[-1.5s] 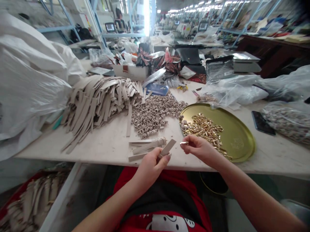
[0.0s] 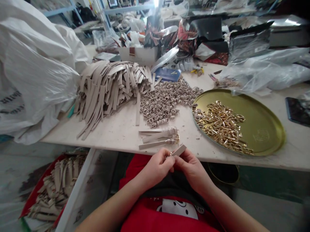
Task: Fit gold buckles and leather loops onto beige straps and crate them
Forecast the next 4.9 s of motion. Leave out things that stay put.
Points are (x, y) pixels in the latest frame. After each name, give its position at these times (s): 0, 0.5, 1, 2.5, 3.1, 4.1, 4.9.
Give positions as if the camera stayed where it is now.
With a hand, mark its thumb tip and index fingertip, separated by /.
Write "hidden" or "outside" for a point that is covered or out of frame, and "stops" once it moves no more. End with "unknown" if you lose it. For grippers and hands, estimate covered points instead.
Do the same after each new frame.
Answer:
beige strap: (174, 155) (174, 150) (172, 147) (161, 141) (163, 140) (171, 165) (172, 163)
gold buckle: (171, 154) (170, 150) (167, 147) hidden hidden (174, 166) (178, 161)
beige leather loop: hidden hidden hidden (174, 124) (170, 136) (178, 166) (179, 164)
left hand: (174, 158)/(173, 161) (176, 152)/(172, 156) (175, 149)/(168, 151) (161, 142)/(161, 147) (164, 141)/(166, 145) (172, 166)/(170, 158) (177, 164)/(174, 165)
right hand: (175, 157)/(174, 154) (177, 149)/(177, 153) (174, 147)/(175, 153) (176, 123)/(171, 122) (172, 135)/(171, 135) (189, 160)/(177, 161) (179, 163)/(183, 167)

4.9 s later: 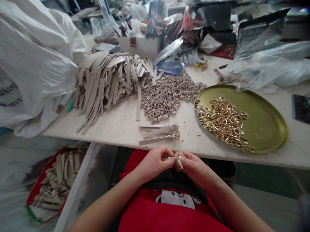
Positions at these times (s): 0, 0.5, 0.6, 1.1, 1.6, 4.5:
beige strap: (172, 159) (172, 155) (173, 157) (173, 169) (173, 178) hidden
beige leather loop: (179, 160) (177, 156) (178, 158) (177, 170) (177, 179) hidden
bunch of buckled beige straps: (160, 133) (160, 133) (160, 133) (160, 133) (160, 133) (53, 162)
left hand: (177, 160)/(174, 160) (179, 155)/(176, 154) (180, 157)/(176, 155) (183, 174)/(179, 165) (182, 184)/(177, 174) (60, 152)/(61, 150)
right hand: (179, 158)/(183, 163) (179, 152)/(179, 152) (180, 155)/(180, 156) (178, 167)/(181, 167) (180, 177)/(182, 178) (169, 138)/(171, 131)

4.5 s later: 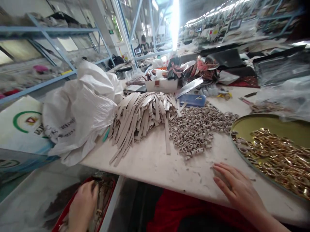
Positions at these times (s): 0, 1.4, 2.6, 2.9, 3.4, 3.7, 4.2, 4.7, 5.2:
beige strap: (168, 137) (192, 218) (218, 191) (216, 178) (216, 201) (218, 202) (222, 226) (216, 200) (219, 198)
beige leather loop: hidden (229, 172) (235, 180) hidden hidden hidden hidden hidden hidden
gold buckle: hidden hidden hidden hidden (264, 146) (253, 184) (247, 215) (238, 193) (231, 193)
left hand: (100, 185)/(100, 182) (206, 199)/(200, 194) (224, 194)/(220, 185) (226, 182)/(222, 182) (231, 189)/(226, 197) (241, 197)/(238, 198) (250, 216)/(242, 217) (222, 200)/(224, 213) (234, 202)/(231, 206)
right hand: (216, 180)/(214, 169) (230, 169)/(229, 175) (232, 187)/(226, 174) (239, 175)/(232, 160) (263, 150)/(264, 151) (253, 185)/(257, 186) (252, 228)/(238, 209) (244, 198)/(228, 185) (237, 193)/(231, 186)

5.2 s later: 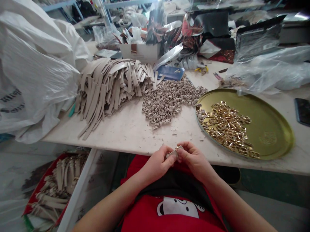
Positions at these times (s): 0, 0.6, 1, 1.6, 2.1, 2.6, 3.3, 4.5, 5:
beige strap: (170, 155) (174, 158) (171, 166) (174, 169) (172, 164) (165, 140) (167, 146) (168, 156) (169, 154)
gold buckle: (177, 150) (172, 158) (171, 164) (172, 167) (170, 164) hidden hidden (176, 154) (182, 150)
beige leather loop: hidden hidden hidden hidden hidden (177, 110) (177, 141) (177, 156) (175, 154)
left hand: (176, 156)/(175, 159) (176, 161)/(172, 166) (174, 168)/(172, 174) (175, 174)/(173, 179) (175, 167)/(169, 172) (169, 140)/(169, 141) (169, 146)/(168, 152) (174, 158)/(171, 158) (177, 157)/(178, 153)
right hand: (180, 149)/(179, 145) (177, 160)/(175, 156) (182, 160)/(179, 166) (178, 169)/(179, 171) (173, 164)/(179, 166) (178, 112)/(176, 111) (177, 141)/(179, 144) (178, 153)/(179, 156) (177, 150)/(178, 152)

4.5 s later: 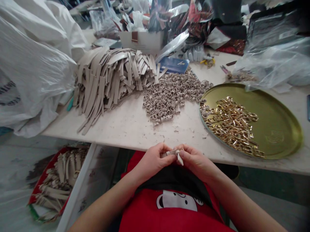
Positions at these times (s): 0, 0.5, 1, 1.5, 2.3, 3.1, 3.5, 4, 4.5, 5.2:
beige strap: (169, 153) (170, 151) (172, 159) (172, 172) (170, 171) (165, 132) (157, 131) (160, 136) stops
gold buckle: (178, 151) (184, 148) (186, 152) (185, 161) (185, 167) (177, 131) (178, 132) (180, 134) stops
beige leather loop: (178, 153) (175, 152) (176, 156) (175, 165) (173, 169) (171, 133) (173, 134) (175, 136) stops
beige strap: hidden hidden hidden hidden hidden hidden (132, 94) (129, 111) (138, 140) (156, 157)
beige leather loop: hidden hidden hidden hidden hidden hidden hidden (173, 117) (175, 116) (175, 135)
left hand: (176, 156)/(171, 156) (178, 155)/(179, 150) (179, 163)/(181, 162) (175, 174)/(178, 169) (176, 173)/(177, 169) (164, 127)/(161, 129) (131, 101)/(134, 102) (127, 115)/(131, 113) (141, 136)/(145, 133) (160, 160)/(169, 149)
right hand: (179, 151)/(180, 154) (179, 147)/(179, 149) (178, 151)/(178, 153) (177, 168)/(177, 164) (177, 168)/(175, 168) (174, 134)/(173, 129) (175, 135)/(170, 129) (176, 122)/(171, 119) (174, 119)/(174, 117) (177, 134)/(174, 132)

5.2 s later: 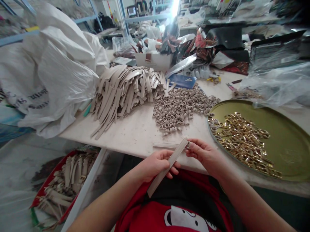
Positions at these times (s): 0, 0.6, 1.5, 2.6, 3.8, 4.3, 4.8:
beige strap: (168, 167) (173, 188) (178, 168) (186, 169) (182, 156) (182, 161) (177, 158)
beige leather loop: (187, 146) (194, 159) (195, 162) (195, 165) hidden hidden hidden
gold buckle: hidden hidden hidden hidden (221, 128) (211, 148) (189, 154)
left hand: (172, 170)/(181, 160) (186, 186)/(191, 180) (182, 172)/(185, 171) (187, 173)/(190, 175) (183, 159)/(179, 165) (195, 162)/(191, 159) (186, 159)/(183, 162)
right hand: (189, 145)/(185, 143) (196, 156)/(190, 155) (198, 162)/(194, 159) (193, 165)/(190, 164) (221, 132)/(220, 131) (212, 147)/(213, 149) (188, 159)/(188, 150)

